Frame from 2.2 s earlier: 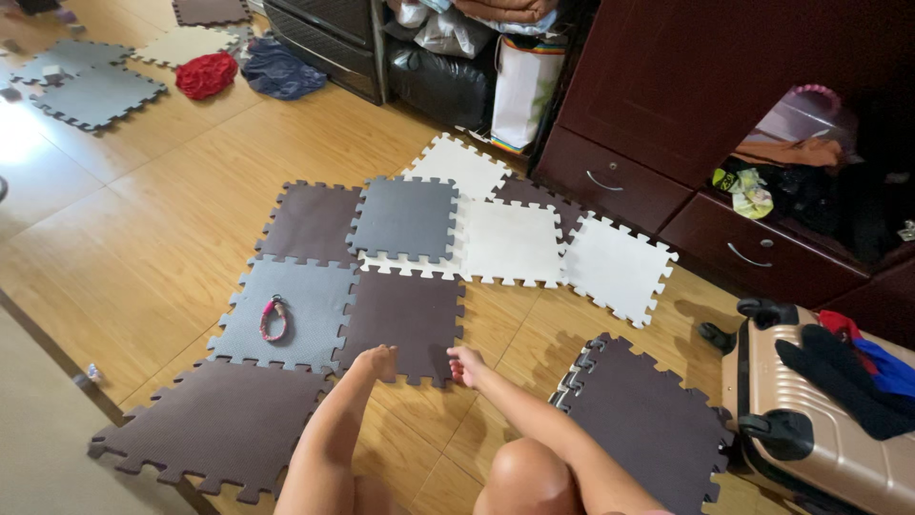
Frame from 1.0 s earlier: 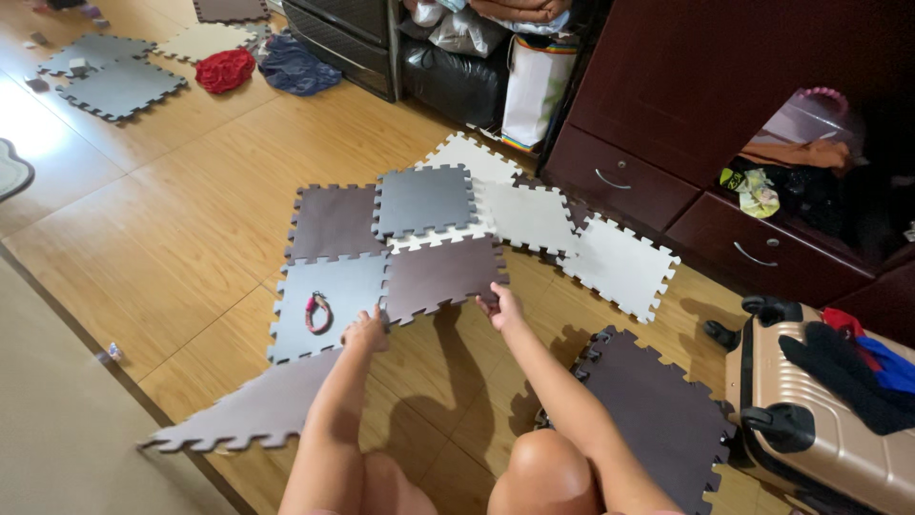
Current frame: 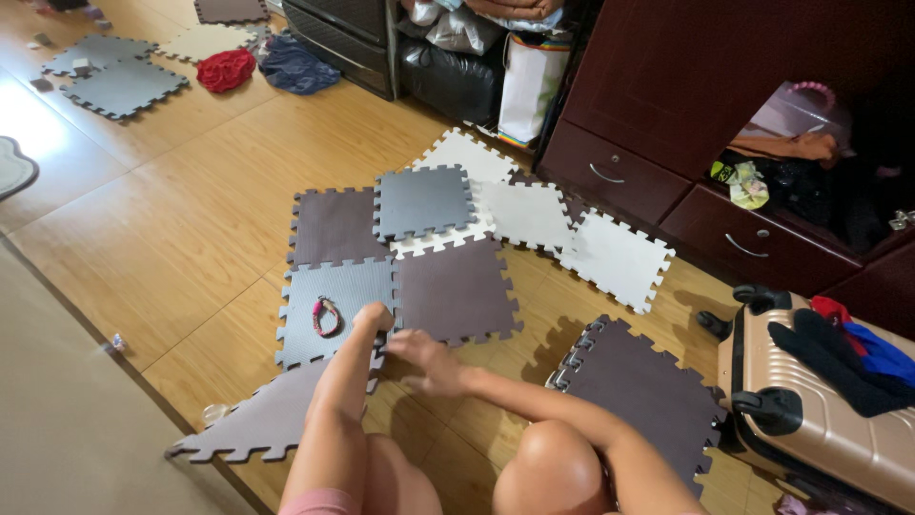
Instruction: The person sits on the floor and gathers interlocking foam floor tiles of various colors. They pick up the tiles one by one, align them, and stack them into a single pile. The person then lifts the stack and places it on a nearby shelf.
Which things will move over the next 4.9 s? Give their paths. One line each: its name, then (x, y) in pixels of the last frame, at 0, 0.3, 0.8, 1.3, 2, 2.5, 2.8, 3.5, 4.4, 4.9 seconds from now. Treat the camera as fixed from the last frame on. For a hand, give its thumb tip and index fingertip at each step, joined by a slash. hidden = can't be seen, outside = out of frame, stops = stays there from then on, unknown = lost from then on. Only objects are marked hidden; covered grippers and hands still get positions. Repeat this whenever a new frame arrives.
brown foam tile: (272, 415) (283, 419) (359, 377) (405, 359) (426, 297) (468, 312) (469, 311) (478, 296) (473, 308) (475, 309)
light gray foam tile: (335, 309) (333, 310) (330, 310) (339, 303) (331, 280) (371, 301) (376, 271) (412, 283) (387, 185) (389, 170)
brown foam tile: (336, 225) (336, 225) (329, 230) (330, 226) (332, 214) (337, 204) (353, 178) (408, 191) (291, 174) (287, 165)
pink braided collar: (327, 316) (326, 316) (327, 315) (351, 311) (373, 312) (403, 313) stops
left hand: (388, 322)/(383, 322) (392, 323)/(384, 319) (413, 320)/(407, 325) (316, 303)/(271, 307) (330, 286)/(330, 275) (351, 281)/(349, 273) (390, 280)/(380, 270) (417, 273)/(416, 256) (348, 194)/(333, 182) (346, 180)/(328, 166)
right hand: (405, 383)/(389, 348) (399, 423)/(367, 397) (432, 363)/(426, 351) (468, 343)/(456, 339) (488, 315)/(486, 321) (510, 315)/(505, 321) (497, 316)/(501, 318) (513, 312)/(523, 302) (518, 326)/(525, 306) (520, 329)/(526, 305)

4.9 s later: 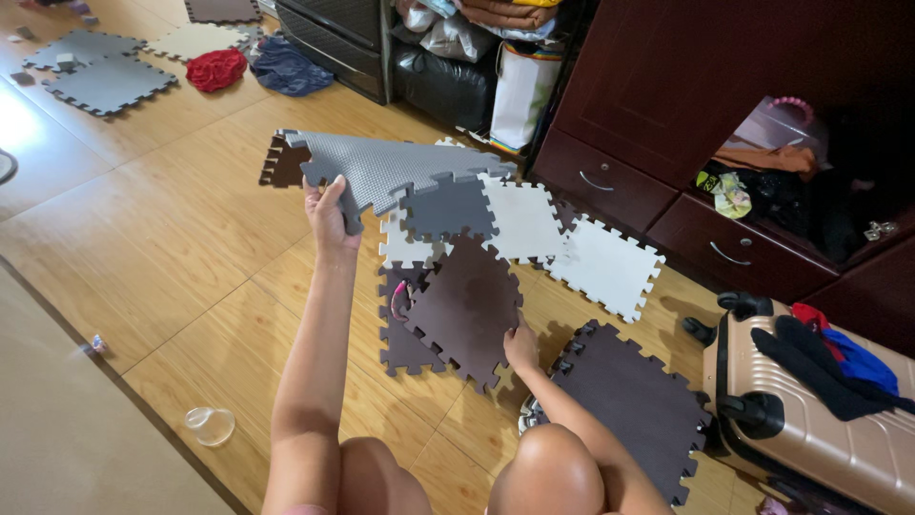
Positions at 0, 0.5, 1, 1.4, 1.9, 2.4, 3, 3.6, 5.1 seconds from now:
brown foam tile: (466, 309) (467, 304) (536, 221) (443, 264) (447, 265) (457, 282) (483, 291) hidden (486, 283)
light gray foam tile: (383, 169) (391, 182) (430, 253) (408, 261) (430, 264) (442, 277) (449, 245) (514, 243) (492, 223)
brown foam tile: (283, 160) (290, 175) (332, 217) (333, 214) (335, 217) (344, 226) (349, 256) (423, 248) (456, 210)
left hand: (341, 177)/(323, 164) (355, 188)/(342, 177) (413, 253)/(410, 249) (423, 266)/(426, 262) (446, 289)/(440, 296) (348, 252)/(348, 268) (362, 275)/(358, 257) (397, 283)/(396, 260) (420, 304)/(422, 281)
right hand: (511, 329)/(517, 306) (509, 321)/(511, 314) (558, 273)/(554, 262) (485, 297)/(470, 275) (485, 296)/(482, 276) (496, 301)/(489, 286) (524, 295)/(530, 284) (537, 280)/(541, 271) (531, 300)/(543, 283)

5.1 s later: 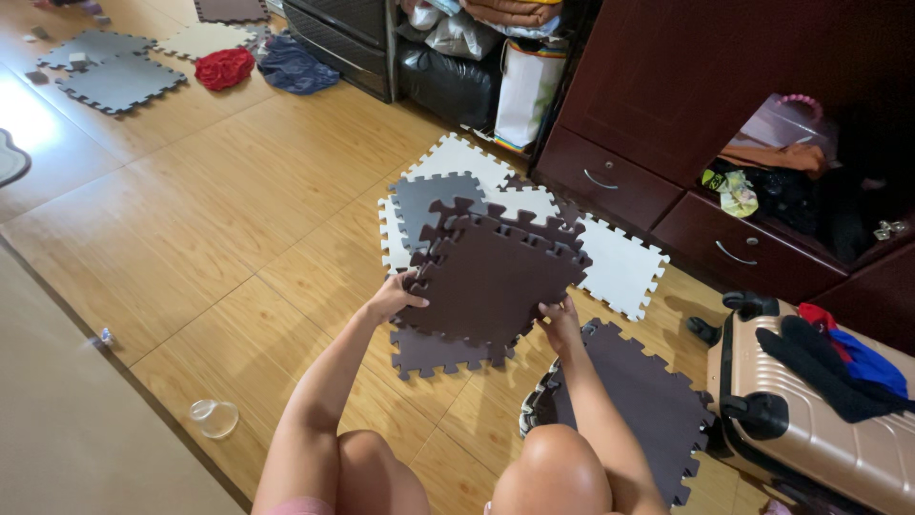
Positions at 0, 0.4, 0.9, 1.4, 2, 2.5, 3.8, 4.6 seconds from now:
brown foam tile: (493, 283) (481, 297) (468, 313) (471, 309) (523, 306) (628, 388) (636, 408) (634, 408)
light gray foam tile: (500, 223) (488, 263) (474, 280) (476, 270) hidden hidden hidden hidden
brown foam tile: (465, 210) (467, 250) (460, 273) (457, 264) hidden hidden hidden hidden
left hand: (427, 304)/(429, 281) (428, 300)/(413, 267) (428, 313)/(421, 292) (428, 303)/(409, 302) (438, 279)/(431, 273) (444, 301)/(433, 288) (430, 330)/(421, 311) (433, 337)/(425, 316)
right hand: (538, 302)/(551, 284) (531, 310)/(543, 287) (508, 319)/(520, 302) (509, 320)/(521, 321) (581, 321)/(586, 315) (691, 411)/(685, 406) (691, 431)/(699, 438) (730, 450)/(691, 458)

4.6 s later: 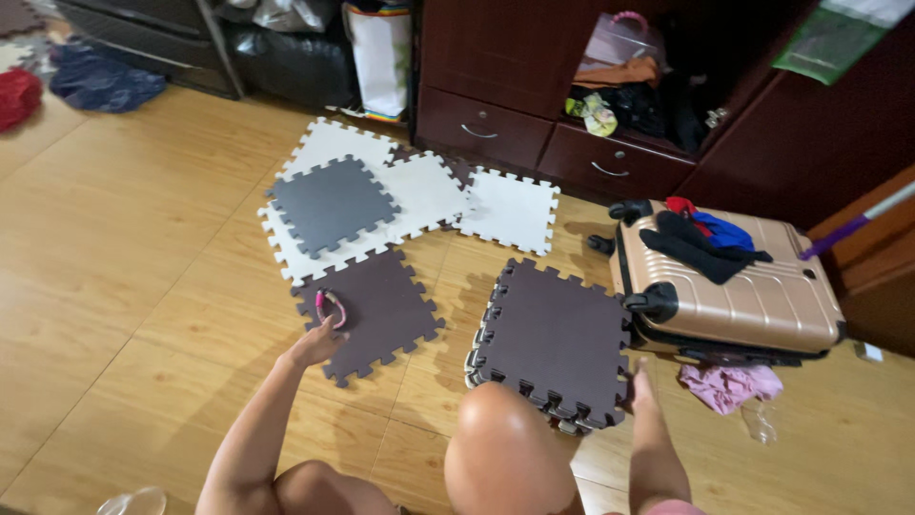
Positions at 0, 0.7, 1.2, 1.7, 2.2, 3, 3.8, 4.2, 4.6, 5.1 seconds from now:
brown foam tile: (370, 313) (370, 313) (370, 313) (370, 313) (370, 313) (349, 316) (329, 320) (292, 365) (332, 364) (309, 349)
white foam tile: (317, 257) (317, 257) (317, 257) (317, 257) (317, 257) (317, 257) (311, 247) (299, 270) (288, 281) (279, 293)
white foam tile: (423, 193) (423, 193) (423, 193) (423, 193) (423, 193) (423, 193) (416, 218) (410, 261) (416, 261) (418, 257)
dark gray foam tile: (332, 205) (332, 205) (332, 205) (332, 205) (332, 205) (332, 205) (317, 198) (305, 208) (297, 213) (293, 218)
pink braided collar: (330, 308) (330, 308) (330, 308) (330, 308) (330, 308) (330, 308) (285, 318) (202, 391) stops
left hand: (350, 335)/(336, 316) (369, 347)/(355, 322) (366, 347)/(351, 321) (344, 358)/(330, 340) (327, 366)/(322, 351) (319, 386)/(315, 364) (353, 294)/(329, 283) (329, 311)/(315, 290) (368, 312)/(364, 296) (326, 302)/(333, 270)
right hand: (635, 343)/(609, 360) (625, 345)/(595, 361) (613, 342)/(581, 357) (612, 308)/(618, 302) (407, 318)/(423, 301) (409, 312)/(420, 313) (374, 336)/(374, 325) (350, 347)/(335, 337) (420, 267)/(405, 284) (441, 255)/(430, 268)

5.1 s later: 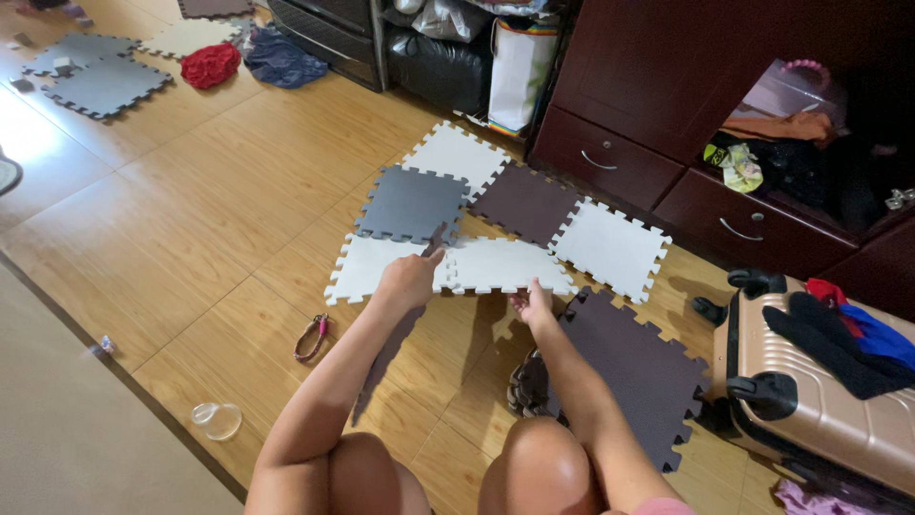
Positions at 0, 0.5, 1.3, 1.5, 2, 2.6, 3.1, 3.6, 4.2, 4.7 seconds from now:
brown foam tile: (397, 326) (377, 315) (410, 300) (411, 300) (407, 229) (448, 312) (461, 316) (456, 295) (448, 300) (450, 317)
white foam tile: (379, 269) (420, 274) (436, 341) (461, 300) (421, 235) (479, 305) (490, 316) (449, 209) (441, 237) (446, 267)
white foam tile: (508, 267) (509, 259) (547, 276) (540, 272) (539, 272) (496, 283) (524, 271) (543, 257) (541, 275) (460, 260)
left hand: (421, 288)/(433, 260) (387, 270)/(392, 267) (476, 328)/(438, 315) (465, 328)/(449, 315) (413, 259)/(405, 263) (477, 282)/(463, 251) (461, 323)/(477, 309) (398, 281)/(359, 276) (389, 295)/(385, 274) (385, 323)/(392, 292)
right hand: (533, 271)/(519, 281) (528, 270)/(527, 267) (584, 286)/(586, 279) (576, 284)/(581, 280) (563, 282)/(568, 274) (498, 280)/(492, 277) (484, 310)/(488, 306) (515, 310)/(514, 296) (508, 319)/(510, 305) (509, 308)/(517, 287)

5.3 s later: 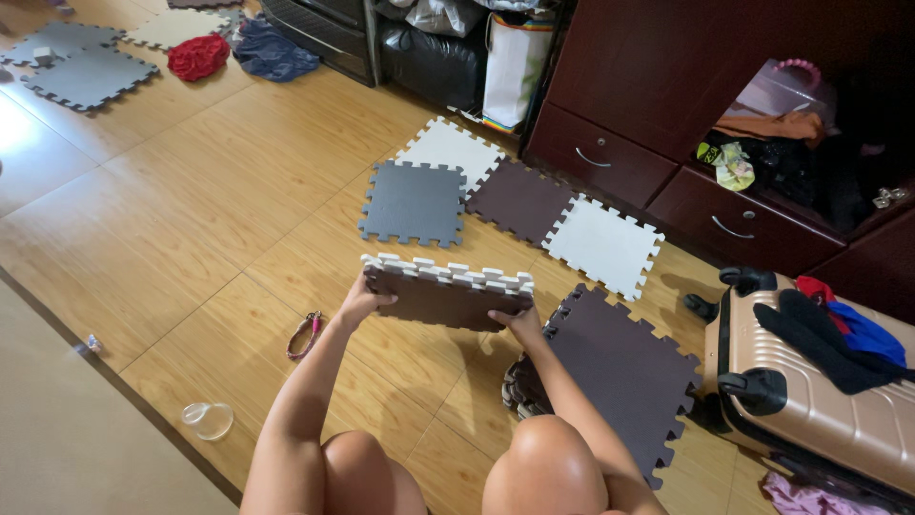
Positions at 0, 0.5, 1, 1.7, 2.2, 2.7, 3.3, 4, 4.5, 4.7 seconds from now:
brown foam tile: (446, 299) (442, 304) (440, 302) (502, 302) (619, 372) (613, 372) (619, 363) stops
left hand: (394, 298)/(386, 271) (390, 309)/(382, 292) (380, 301)/(380, 284) (422, 268)/(420, 256) (433, 293)/(426, 281) (428, 298)/(419, 284) (426, 306)/(415, 291) (413, 301)/(402, 287) (385, 302)/(375, 292) (380, 307)/(368, 297)
right hand: (488, 312)/(502, 289) (487, 317)/(508, 291) (498, 308)/(503, 292) (570, 316)/(577, 306) (687, 388)/(694, 373) (677, 387)/(693, 374) (629, 335)/(651, 317) (520, 271)/(524, 256) (536, 265)/(538, 262) (536, 259)/(546, 245)

